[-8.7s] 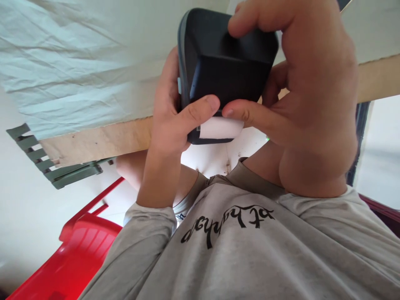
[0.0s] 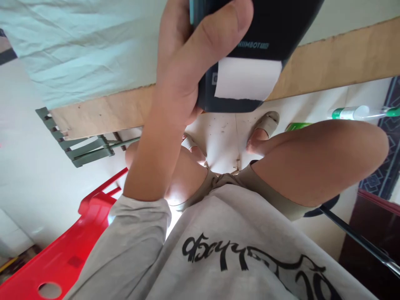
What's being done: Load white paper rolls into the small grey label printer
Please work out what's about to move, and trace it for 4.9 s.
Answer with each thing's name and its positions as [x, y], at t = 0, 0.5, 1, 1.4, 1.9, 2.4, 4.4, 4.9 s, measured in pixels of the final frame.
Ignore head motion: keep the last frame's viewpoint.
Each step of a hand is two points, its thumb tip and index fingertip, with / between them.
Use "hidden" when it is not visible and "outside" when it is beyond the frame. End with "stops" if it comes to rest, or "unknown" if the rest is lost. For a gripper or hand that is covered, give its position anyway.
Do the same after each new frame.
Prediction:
small grey label printer: hidden [251, 47] hidden outside hidden hidden hidden hidden
thick white paper roll with narrow core: hidden [248, 77] [240, 78] [239, 77] [241, 79] [246, 23] hidden hidden

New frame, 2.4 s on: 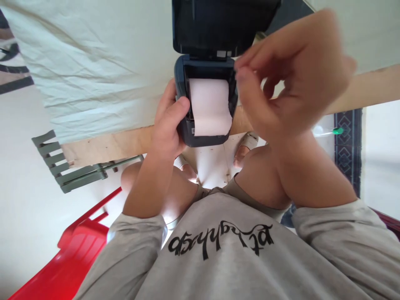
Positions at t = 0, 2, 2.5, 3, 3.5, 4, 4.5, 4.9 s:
small grey label printer: [209, 83] [201, 82] [201, 83] [202, 87] [205, 86] [206, 84] [202, 90] [203, 81]
thin white paper roll with wide black core: [248, 59] [248, 59] [248, 55] [252, 55] [257, 54] [261, 67] [226, 81] [195, 93]
thick white paper roll with narrow core: [209, 102] hidden [338, 27] stops
left hand: [187, 93]/[196, 81] [174, 80]/[189, 73] [175, 82]/[189, 72] [178, 85]/[188, 76] [184, 88]/[190, 73] [184, 87]/[190, 72] [184, 90]/[189, 73] [180, 91]/[189, 74]

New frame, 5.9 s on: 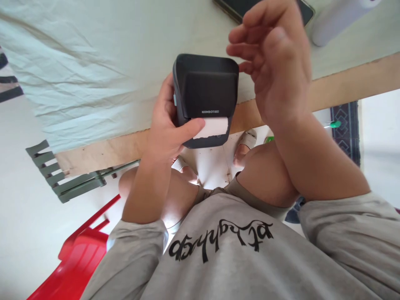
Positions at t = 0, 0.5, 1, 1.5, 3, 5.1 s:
small grey label printer: [206, 98] [204, 102] [205, 100] [206, 100] [184, 78] [182, 82]
thin white paper roll with wide black core: [212, 127] [210, 134] [210, 133] [206, 133] [263, 52] [228, 77]
thick white paper roll with narrow core: [342, 18] [342, 18] [342, 18] [342, 18] [342, 18] [349, 9]
left hand: [207, 132]/[189, 73] [196, 106]/[190, 76] [169, 86]/[192, 75] [162, 83]/[189, 74] [152, 80]/[178, 86] [163, 85]/[187, 86]
right hand: [270, 24]/[247, 28] [215, 109]/[207, 61] [225, 99]/[213, 56] [222, 127]/[215, 51] [279, 49]/[263, 33] [332, 38]/[356, 6]

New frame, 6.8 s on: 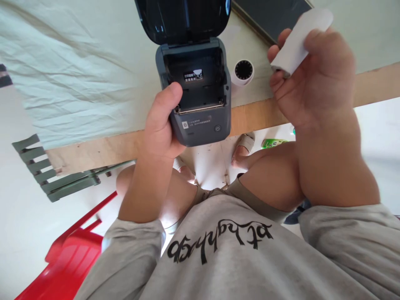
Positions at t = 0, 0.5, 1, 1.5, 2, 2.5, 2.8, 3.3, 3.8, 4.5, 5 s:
small grey label printer: [193, 79] [194, 79] [198, 84] [200, 79] [203, 79] [206, 94] [205, 98] [207, 97] [208, 94] [208, 97] [211, 92]
thick white paper roll with narrow core: [301, 42] [323, 32] [263, 63] [207, 92] [205, 106] [210, 129] [206, 135] [212, 134] [216, 125] [211, 129] [214, 121]
left hand: [175, 80]/[199, 86] [173, 79]/[199, 88] [196, 97]/[191, 74] [185, 93]/[192, 74] [205, 113]/[185, 64] [208, 119]/[190, 65] [193, 108]/[190, 70] [204, 114]/[190, 70] [172, 78]/[197, 78] [170, 80]/[197, 82] unknown
right hand: [302, 43]/[299, 27] [314, 36]/outside unknown

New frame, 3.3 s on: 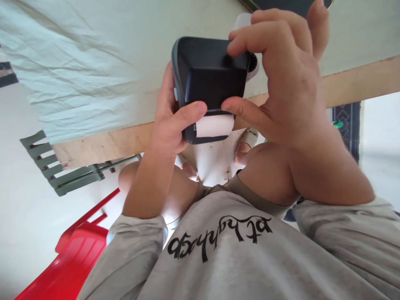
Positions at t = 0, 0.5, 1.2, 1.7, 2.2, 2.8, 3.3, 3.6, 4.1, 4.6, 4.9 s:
small grey label printer: [209, 88] [210, 85] [210, 88] [214, 82] [218, 75] [212, 77] [208, 76] [211, 74] [202, 75] [199, 77] [207, 77]
thin white paper roll with wide black core: [252, 64] [252, 64] [252, 64] [252, 64] [252, 64] [252, 64] [252, 64] [252, 64] [252, 64] [289, 23] [295, 63]
thick white paper roll with narrow core: [214, 126] [217, 116] [213, 121] [216, 112] [219, 102] hidden [368, 22] [368, 24] [383, 22] stops
left hand: [206, 105]/[192, 59] [173, 68]/[199, 68] [171, 70]/[199, 72] unknown
right hand: [221, 107]/[232, 52] [235, 95]/[233, 48] [230, 109]/[231, 48] [256, 95]/[246, 82] [239, 78]/[226, 76] [298, 84]/outside unknown

